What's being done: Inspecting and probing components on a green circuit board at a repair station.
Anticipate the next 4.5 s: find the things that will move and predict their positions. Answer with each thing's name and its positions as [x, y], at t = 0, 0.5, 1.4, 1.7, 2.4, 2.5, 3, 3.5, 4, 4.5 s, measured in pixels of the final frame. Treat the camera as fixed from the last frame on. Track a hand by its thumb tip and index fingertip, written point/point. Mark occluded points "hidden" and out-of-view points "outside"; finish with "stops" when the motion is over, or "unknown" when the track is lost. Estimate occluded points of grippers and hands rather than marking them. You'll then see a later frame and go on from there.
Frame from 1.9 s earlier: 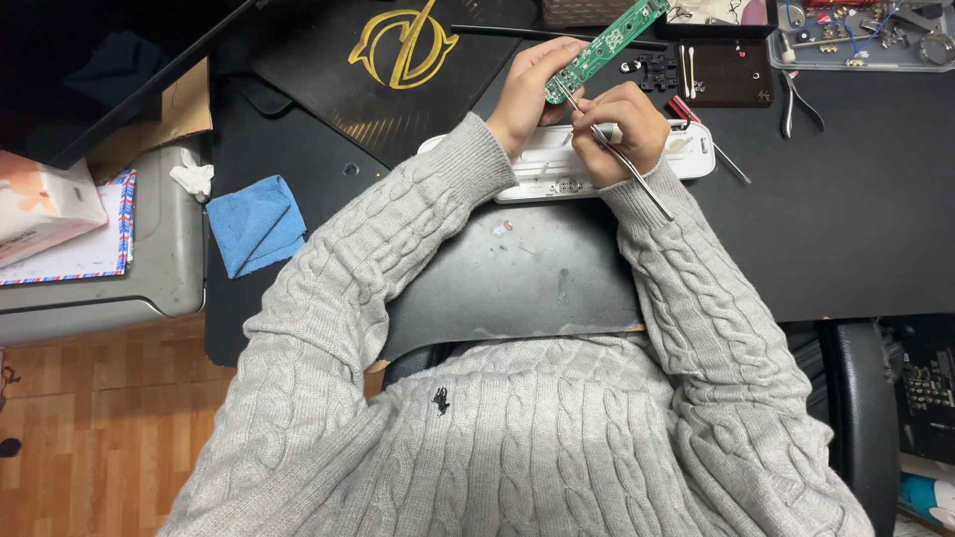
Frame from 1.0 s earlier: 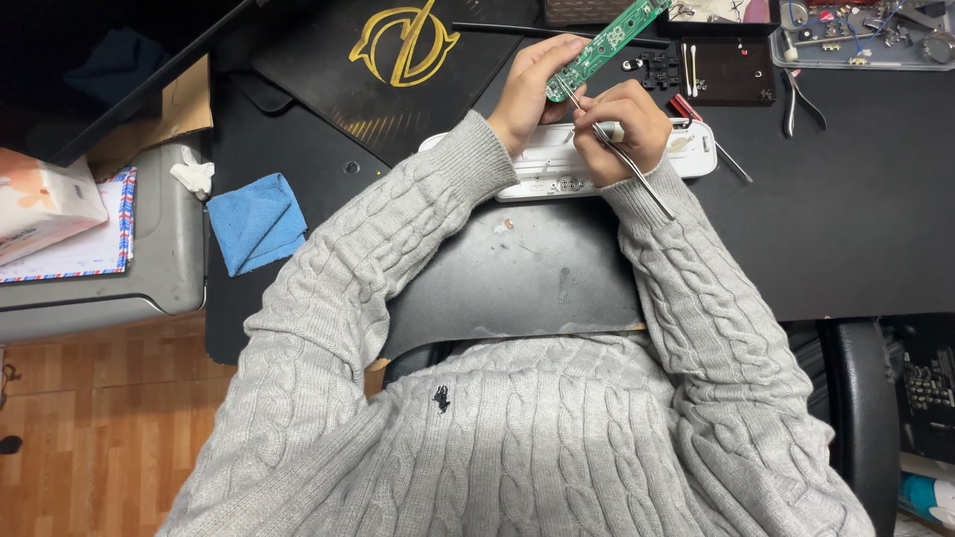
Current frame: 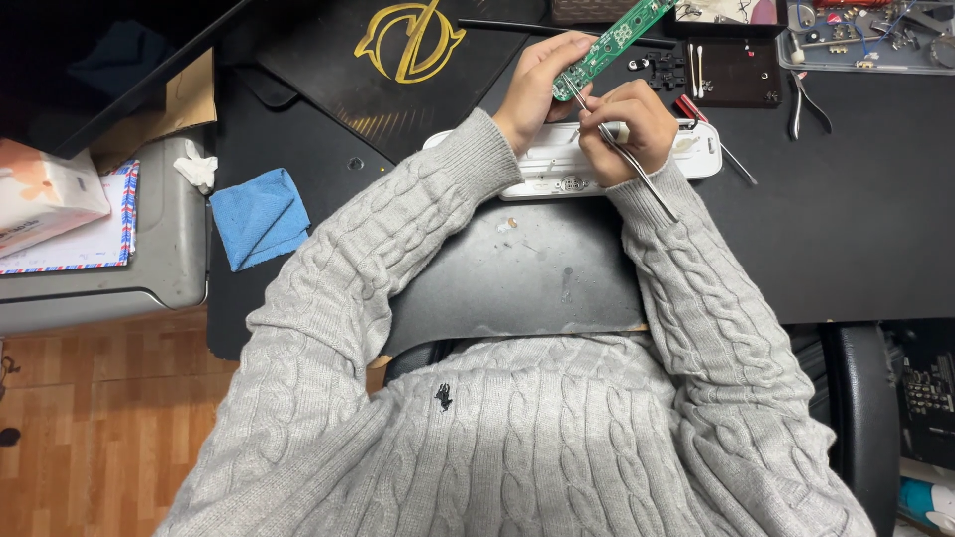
left hand: [589, 39]/[607, 56] [583, 35]/[604, 49] [581, 36]/[601, 51] [582, 36]/[603, 52] [582, 36]/[603, 52] [582, 37]/[602, 53] [581, 37]/[602, 54] [581, 36]/[603, 50] [571, 27]/[600, 46] [570, 26]/[598, 45]

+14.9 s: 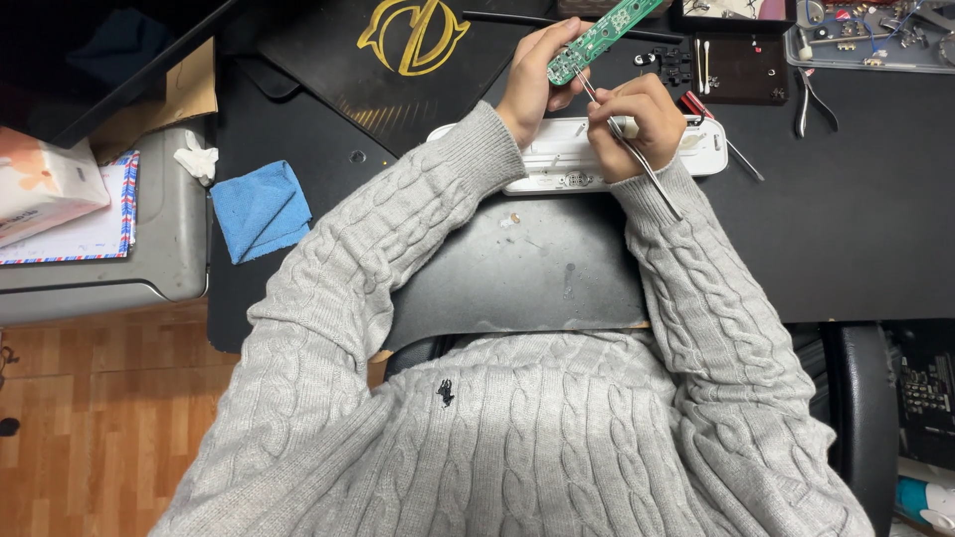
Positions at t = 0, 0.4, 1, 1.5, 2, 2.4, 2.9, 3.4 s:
green circuit board: [607, 31] [609, 30] [627, 29] stops
left hand: [575, 19]/[605, 34] [577, 20]/[607, 34] [591, 52]/[616, 46] stops
right hand: [594, 105]/[598, 115] [594, 102]/[598, 116] [597, 98]/[600, 110] [597, 97]/[599, 106] [600, 102]/[599, 105] [600, 100]/[601, 105] [601, 101]/[601, 104] [589, 95]/[609, 80]

